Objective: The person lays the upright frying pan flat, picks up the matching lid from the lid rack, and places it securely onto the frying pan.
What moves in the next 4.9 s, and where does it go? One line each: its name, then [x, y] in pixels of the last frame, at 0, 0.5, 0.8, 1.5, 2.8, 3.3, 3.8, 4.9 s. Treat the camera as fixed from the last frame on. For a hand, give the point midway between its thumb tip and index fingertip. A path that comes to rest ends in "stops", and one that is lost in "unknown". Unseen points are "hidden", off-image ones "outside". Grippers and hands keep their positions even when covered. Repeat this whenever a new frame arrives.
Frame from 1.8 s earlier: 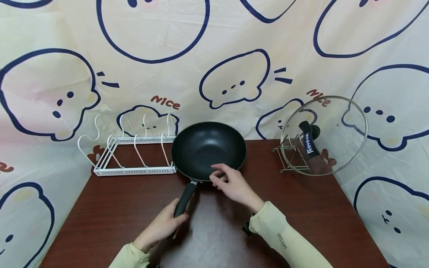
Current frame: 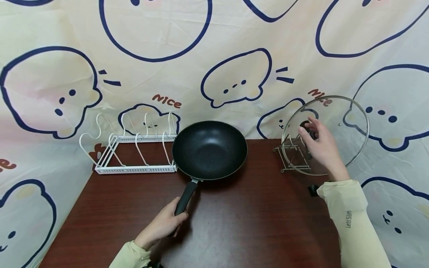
right hand: [300, 121] [310, 124] [312, 127] [313, 132] [308, 131] [305, 129] stops

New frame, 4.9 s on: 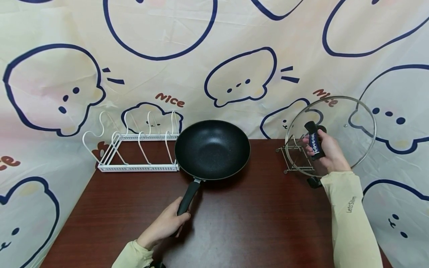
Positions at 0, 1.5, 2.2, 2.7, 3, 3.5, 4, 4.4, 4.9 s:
glass lid with black handle: [330, 136] [331, 136] [330, 136] [330, 137] [331, 137] [332, 135] [334, 131] [336, 130] [340, 127]

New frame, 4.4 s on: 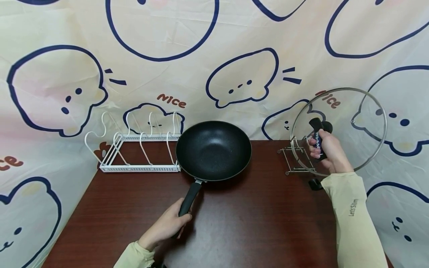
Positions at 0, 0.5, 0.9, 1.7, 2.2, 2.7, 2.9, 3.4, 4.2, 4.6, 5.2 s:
glass lid with black handle: [339, 132] [342, 128] [346, 127] [353, 122] [357, 118] [358, 116] [359, 116] [354, 118] [341, 123] [335, 125] [325, 128]
right hand: [311, 132] [314, 129] [315, 128] [321, 125] [322, 123] [323, 121] [323, 120] [321, 120] [312, 122] [306, 123] [299, 124]

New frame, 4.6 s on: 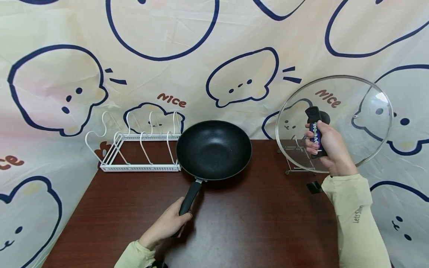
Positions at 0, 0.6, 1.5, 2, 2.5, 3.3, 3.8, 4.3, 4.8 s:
glass lid with black handle: [334, 124] [325, 127] [314, 131] [308, 131] [300, 132] [291, 135] [287, 137] [284, 138] [280, 137]
right hand: [306, 122] [299, 123] [293, 126] [289, 125] [282, 125] [273, 128] [268, 129] [266, 132] [264, 133]

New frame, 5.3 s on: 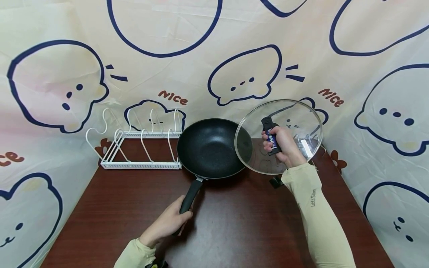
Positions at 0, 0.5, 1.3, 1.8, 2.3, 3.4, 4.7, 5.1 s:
glass lid with black handle: [279, 137] [276, 137] [272, 138] [269, 139] [266, 139] [260, 140] [254, 142] [253, 141]
right hand: [262, 132] [260, 131] [257, 130] [254, 131] [251, 131] [246, 132] [241, 134] [240, 134]

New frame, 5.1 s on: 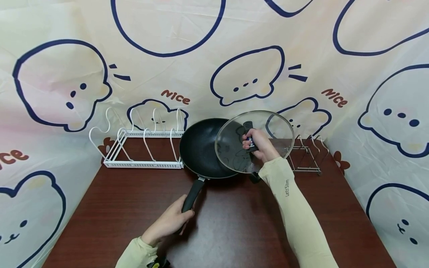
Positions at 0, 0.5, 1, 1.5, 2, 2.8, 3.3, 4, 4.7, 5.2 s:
glass lid with black handle: [255, 141] [252, 142] [251, 142] [250, 142] [249, 142] [247, 141] [246, 141] stops
right hand: [242, 134] [239, 135] [238, 135] [236, 136] [235, 136] [233, 137] [232, 137] [231, 137] stops

